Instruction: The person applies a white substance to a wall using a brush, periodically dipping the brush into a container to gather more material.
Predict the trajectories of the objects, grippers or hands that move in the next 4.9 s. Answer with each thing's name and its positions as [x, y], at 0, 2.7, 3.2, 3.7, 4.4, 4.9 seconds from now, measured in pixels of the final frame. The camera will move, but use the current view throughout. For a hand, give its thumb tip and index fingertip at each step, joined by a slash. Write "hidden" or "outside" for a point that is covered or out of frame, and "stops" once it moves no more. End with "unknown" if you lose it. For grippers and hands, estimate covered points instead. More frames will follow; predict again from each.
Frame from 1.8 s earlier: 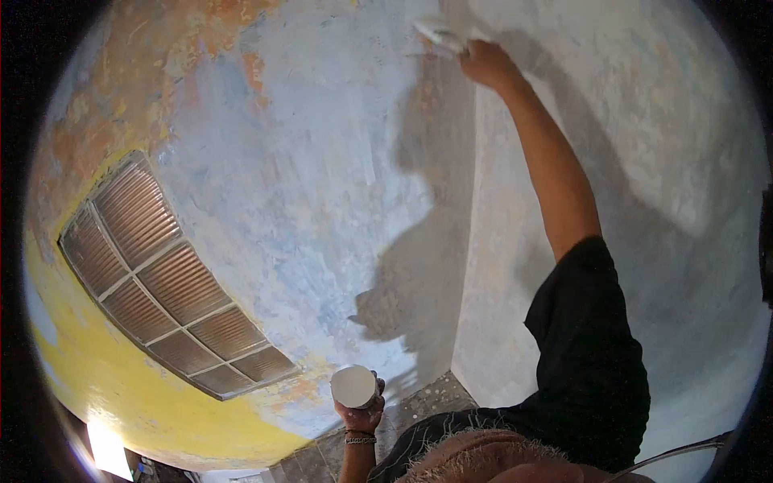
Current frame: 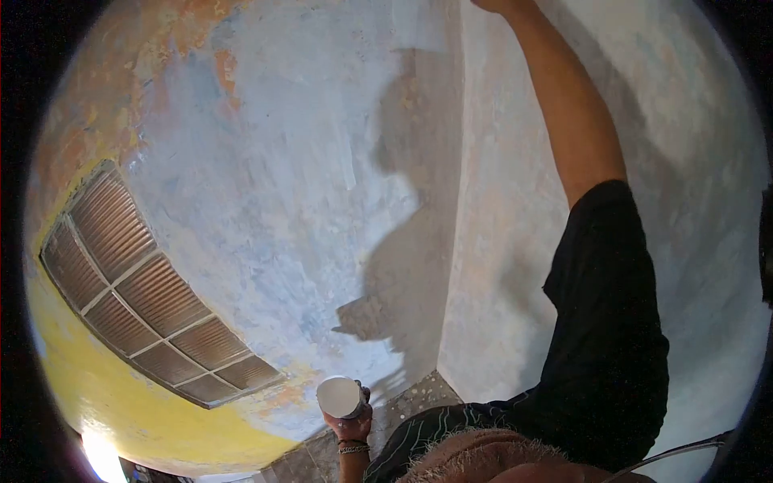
paintbrush with orange-tipped handle: hidden [377, 34] [417, 15] [438, 7] outside hidden
small white and blue paint container: [341, 400] [322, 414] [324, 418] [326, 416] [329, 413] [331, 405]
left hand: [319, 397]/[340, 383] [299, 410]/[323, 396] [299, 416]/[321, 403] unknown
right hand: outside [404, 51]/[417, 47] [442, 5]/[452, 1] unknown

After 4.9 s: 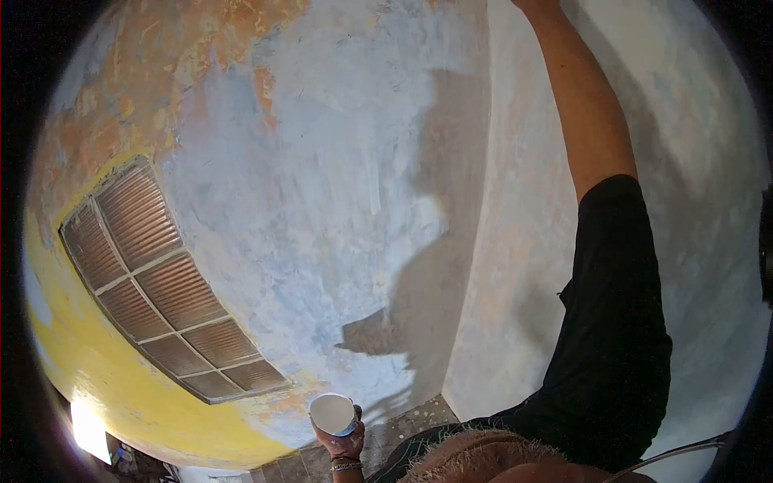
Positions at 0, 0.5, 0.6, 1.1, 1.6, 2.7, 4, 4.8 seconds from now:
paintbrush with orange-tipped handle: hidden hidden hidden [504, 94] hidden hidden [501, 126] [457, 191]
small white and blue paint container: [333, 415] [330, 413] [329, 413] [332, 415] hidden hidden [324, 440] [328, 444]

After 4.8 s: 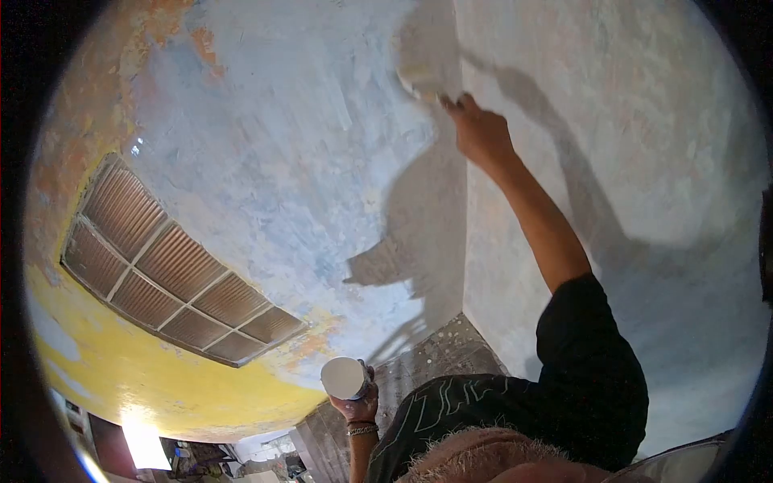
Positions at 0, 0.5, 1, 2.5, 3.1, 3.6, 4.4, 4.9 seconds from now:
paintbrush with orange-tipped handle: [429, 91] [434, 90] [438, 89] outside hidden hidden hidden [348, 282]
small white and blue paint container: [345, 380] [354, 374] [364, 368] [344, 382] [340, 383] [338, 384] [326, 385] [318, 385]
left hand: [320, 380]/[339, 360] [333, 374]/[352, 354] [339, 368]/[364, 349] [324, 384]/[341, 363] unknown
right hand: [465, 118]/[445, 99] [456, 18]/[446, 13] [468, 129]/[453, 102] outside unknown

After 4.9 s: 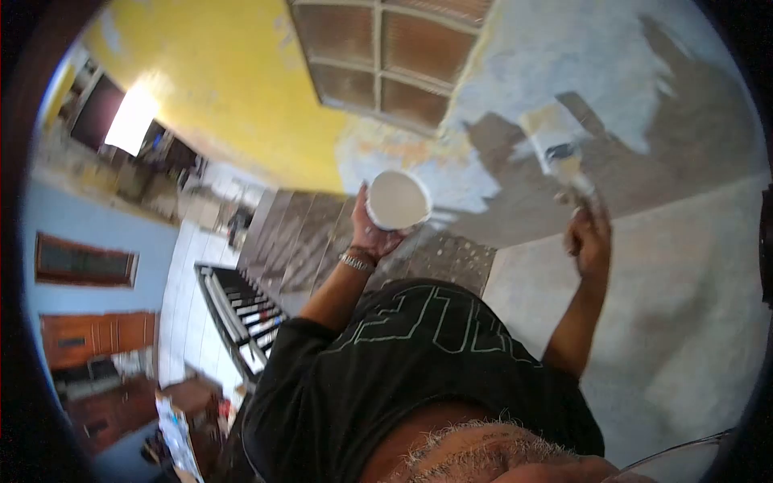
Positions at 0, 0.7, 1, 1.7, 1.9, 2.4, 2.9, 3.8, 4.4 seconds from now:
paintbrush with orange-tipped handle: [568, 169] [504, 191] [485, 206] [495, 182] [506, 189] [509, 175] [545, 155] [606, 49] hidden
small white and blue paint container: [397, 202] [413, 216] [408, 219] [416, 206] [420, 190] [419, 168] [442, 133] [494, 39] [456, 67]
left hand: [359, 182]/[400, 179] [369, 194]/[409, 192] [373, 198]/[410, 200] [377, 185]/[420, 178] [377, 172]/[422, 167] [378, 146]/[420, 147] [404, 112]/[448, 114] [435, 15]/[498, 23] [394, 45]/[456, 48]
right hand: [584, 209]/[582, 184] [533, 217]/[528, 190] [515, 212]/[505, 198] [530, 178]/[513, 165] [555, 203]/[537, 179] [529, 196]/[527, 176] [577, 198]/[570, 165] [613, 118]/[638, 90] unknown

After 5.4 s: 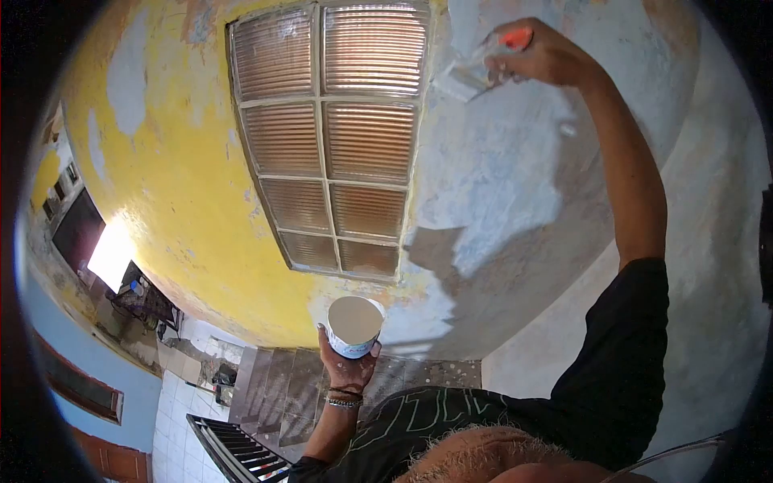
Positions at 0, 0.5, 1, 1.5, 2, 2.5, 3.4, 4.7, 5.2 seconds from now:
paintbrush with orange-tipped handle: [479, 69] [494, 2] [484, 11] [475, 20] outside hidden hidden [682, 60] [682, 79]
small white and blue paint container: [354, 327] [343, 331] [342, 331] [342, 331] [339, 331] [345, 327] hidden [366, 323] [391, 316]
right hand: [490, 62]/[491, 54] outside unknown

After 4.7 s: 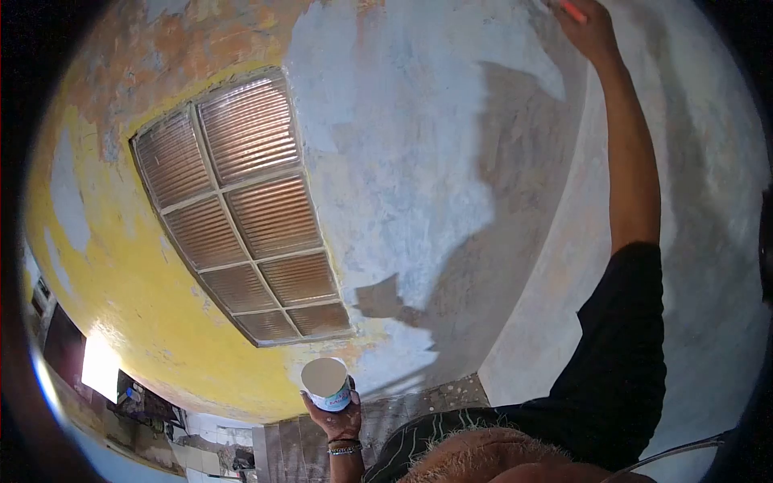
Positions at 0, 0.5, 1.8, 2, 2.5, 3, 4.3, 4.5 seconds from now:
paintbrush with orange-tipped handle: [553, 5] [565, 27] [510, 49] [499, 97] [459, 227] [446, 298] [483, 297] [476, 297]
small white and blue paint container: [326, 384] [346, 372] [366, 356] [373, 356] [379, 347] [407, 338] [429, 326] [431, 328]
left hand: [299, 390]/[321, 371] [319, 378]/[341, 359] [338, 358]/[363, 344] [342, 356]/[367, 343] [346, 347]/[372, 334] [375, 334]/[408, 324] [398, 319]/[429, 314] [402, 321]/[434, 314]
right hand: [549, 6]/outside [567, 41]/[565, 24] [510, 63]/[508, 45] [451, 2]/outside [482, 234]/[476, 216] [460, 285]/[459, 283] [507, 307]/[501, 284] [499, 301]/[492, 284]

